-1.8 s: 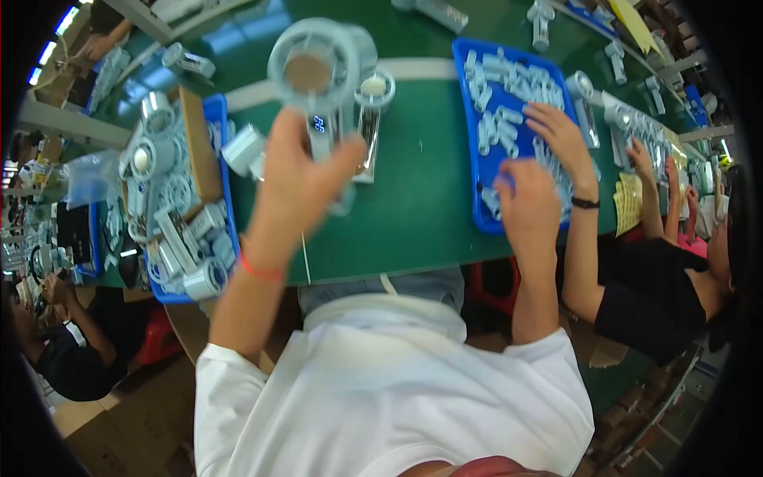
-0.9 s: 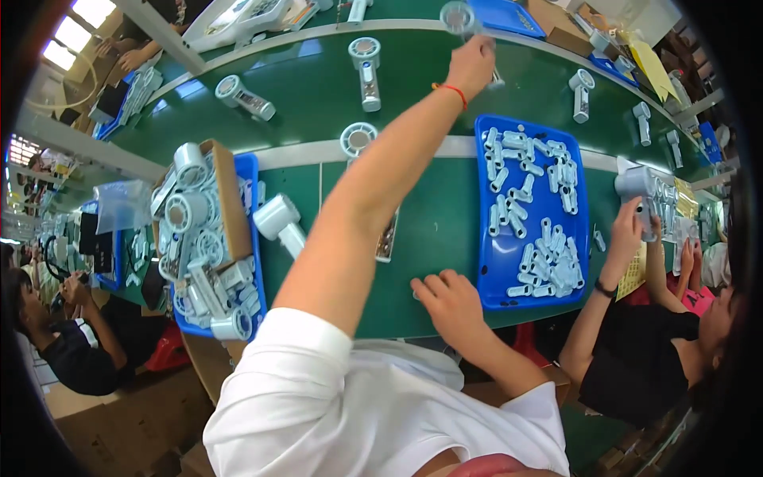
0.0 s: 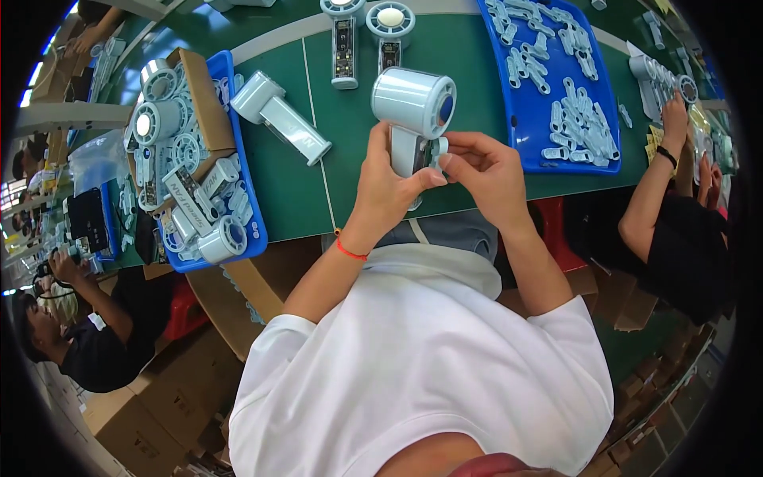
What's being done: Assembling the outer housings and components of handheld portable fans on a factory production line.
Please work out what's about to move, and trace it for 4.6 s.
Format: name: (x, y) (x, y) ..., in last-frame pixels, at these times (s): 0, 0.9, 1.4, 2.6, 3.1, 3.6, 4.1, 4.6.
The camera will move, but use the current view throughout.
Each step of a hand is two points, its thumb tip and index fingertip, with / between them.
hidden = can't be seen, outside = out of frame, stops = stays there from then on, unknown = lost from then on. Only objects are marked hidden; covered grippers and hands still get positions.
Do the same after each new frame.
light blue handheld fan: (410, 129) (427, 122) (423, 122) (394, 140) (393, 139) (390, 148) (413, 109) outside
small light blue button cover: (439, 153) (437, 150) (427, 152) (430, 160) (431, 151) (433, 142) (434, 132) hidden
left hand: (451, 176)/(416, 126) (441, 172)/(409, 110) (430, 172)/(415, 130) (416, 175)/(415, 132) (406, 157)/(410, 125) (399, 167)/(403, 134) (394, 125)/(319, 75) outside
right hand: (441, 159)/(440, 138) (439, 148)/(447, 140) (441, 133)/(430, 104) (437, 173)/(420, 132) (420, 165)/(419, 125) (419, 169)/(414, 132) (442, 145)/(450, 109) (545, 82)/(543, 53)

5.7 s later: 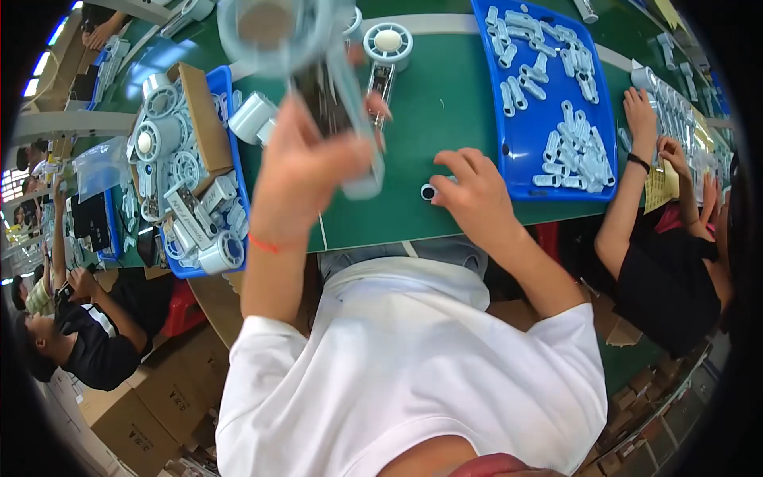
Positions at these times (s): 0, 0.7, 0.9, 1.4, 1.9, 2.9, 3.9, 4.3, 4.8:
light blue handheld fan: (316, 78) (401, 151) (410, 147) (415, 144) (433, 157) (377, 178) (383, 179) (385, 185) (385, 176)
small light blue button cover: (429, 192) (420, 181) (423, 179) (419, 176) hidden hidden hidden hidden hidden
left hand: (365, 134)/(343, 57) (418, 202)/(392, 146) (428, 205)/(393, 143) (421, 192)/(394, 136) (421, 201)/(395, 134) (389, 206)/(387, 172) (377, 189)/(379, 178) (387, 198)/(382, 184) (383, 199)/(390, 172)
right hand: (441, 193)/(436, 175) (423, 184)/(421, 162) (424, 181)/(428, 159) (418, 174)/(429, 168) (389, 176)/(404, 138) (413, 206)/(402, 165) (409, 198)/(399, 170) (410, 205)/(395, 177) (408, 197)/(397, 169)

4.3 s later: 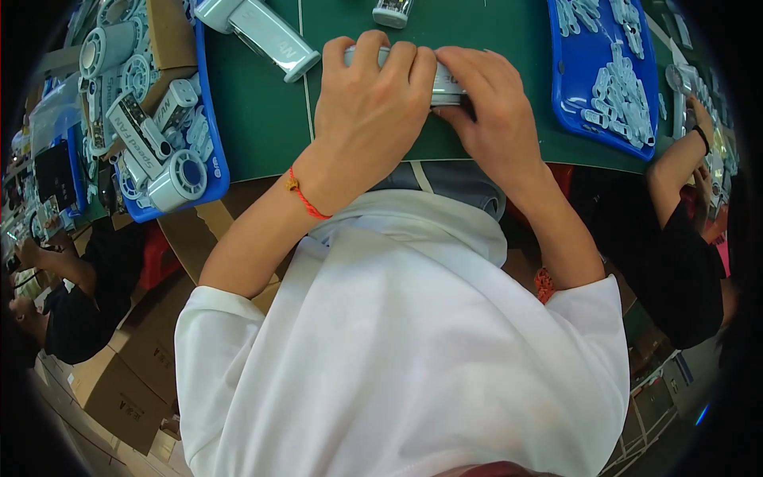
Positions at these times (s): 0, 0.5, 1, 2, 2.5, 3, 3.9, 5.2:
light blue handheld fan: (405, 76) (412, 60) (414, 60) (607, 83) (646, 249) (635, 149) (559, 72) (499, 45)
small light blue button cover: hidden hidden hidden hidden hidden (617, 183) (546, 128) (494, 102)
left hand: (414, 89)/(412, 64) (413, 87)/(440, 39) (410, 73)/(424, 31) unknown
right hand: (447, 106)/(437, 56) (453, 91)/(448, 38) (434, 70)/(431, 20) (575, 83)/(572, 27) (592, 189)/(637, 198) (565, 212)/(602, 125) (515, 150)/(580, 63) (476, 124)/(560, 24)

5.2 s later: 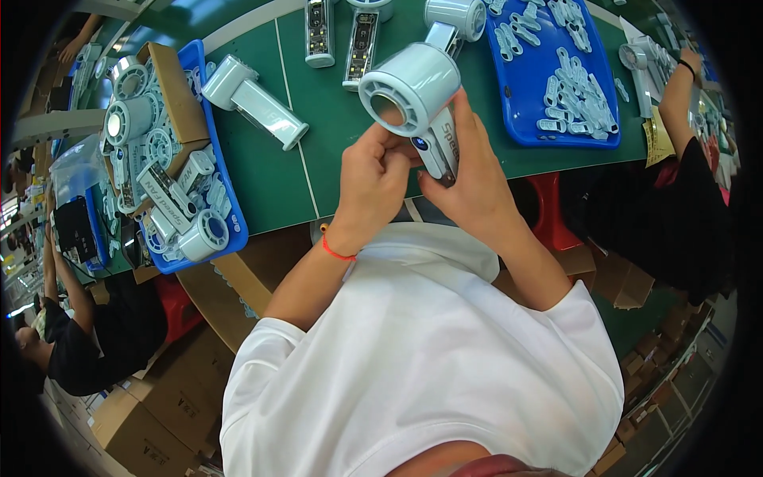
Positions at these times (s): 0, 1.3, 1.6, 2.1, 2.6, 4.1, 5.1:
light blue handheld fan: (422, 114) (400, 164) (392, 171) (409, 158) (395, 167) (382, 167) (374, 129)
small light blue button cover: (427, 155) hidden hidden hidden hidden hidden (382, 169)
left hand: (408, 151)/(411, 113) (402, 169)/(412, 152) (396, 175)/(406, 162) (403, 169)/(414, 143) (409, 182)/(405, 154) (388, 179)/(392, 155) (387, 186)/(372, 140)
right hand: (420, 173)/(456, 85) (432, 182)/(429, 148) (427, 187)/(424, 158) (431, 175)/(426, 138) (426, 178)/(422, 149) (418, 188)/(405, 151) (380, 192)/(397, 113)

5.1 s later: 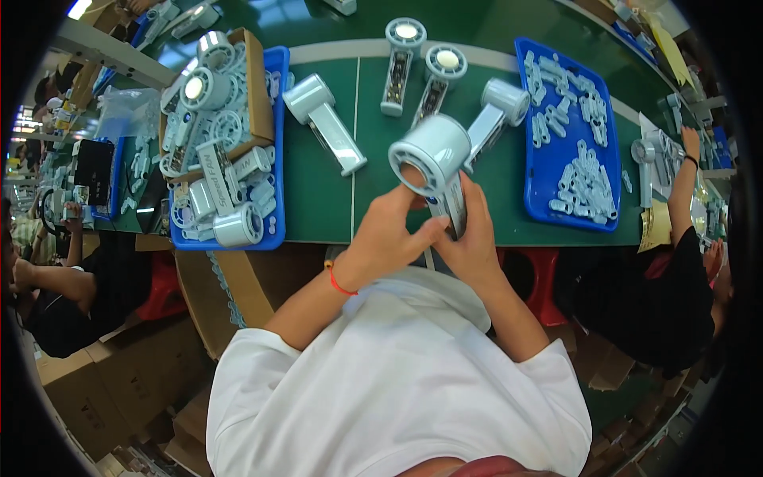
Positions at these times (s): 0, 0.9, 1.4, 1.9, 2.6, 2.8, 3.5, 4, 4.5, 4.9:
light blue handheld fan: (438, 176) (494, 229) (505, 225) (499, 231) (462, 194) (454, 191) (475, 192) (424, 190) (446, 183) (447, 169)
light blue handheld fan: hidden outside (355, 76) (362, 95) stops
small light blue button cover: (436, 207) hidden hidden hidden (462, 217) (451, 218) (437, 217) (426, 216) (442, 215) hidden
left hand: (439, 220)/(435, 184) outside (377, 107)/(368, 92) (355, 174)/(365, 201) (454, 233)/(441, 189) (455, 232)/(456, 194) (469, 238)/(452, 181) (441, 235)/(433, 182) (446, 233)/(422, 158) (450, 217)/(425, 153)
right hand: (427, 226)/(456, 169) (453, 238)/(496, 198) (454, 231)/(478, 217) (456, 231)/(463, 225) (440, 246)/(469, 182) (441, 243)/(477, 180) (486, 221)/(445, 196) (514, 208)/(439, 177) (446, 216)/(443, 183) (458, 202)/(451, 176)

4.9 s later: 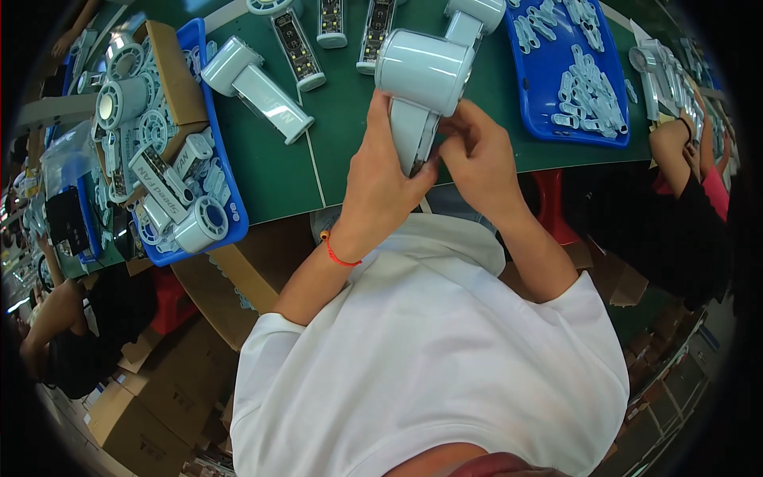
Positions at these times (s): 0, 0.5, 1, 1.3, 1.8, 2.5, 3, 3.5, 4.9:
light blue handheld fan: (417, 101) (389, 120) (374, 120) (389, 103) (414, 120) (522, 160) (507, 200) (495, 161) (530, 115)
light blue handheld fan: hidden hidden hidden hidden hidden hidden outside outside (416, 33)
small light blue button cover: hidden hidden hidden (409, 123) (413, 140) hidden hidden hidden hidden
left hand: (434, 163)/(383, 87) (441, 165)/(421, 117) (441, 151)/(424, 107) (427, 159)/(405, 92) (376, 119)/(444, 132) (432, 153)/(420, 111) (422, 178)/(426, 167) outside outside
right hand: (441, 142)/(426, 108) (422, 152)/(435, 108) (413, 148)/(430, 124) (429, 145)/(440, 118) (438, 151)/(444, 102) (466, 179)/(489, 104) (451, 194)/(470, 178) (458, 158)/(460, 132) (535, 157)/(495, 127)

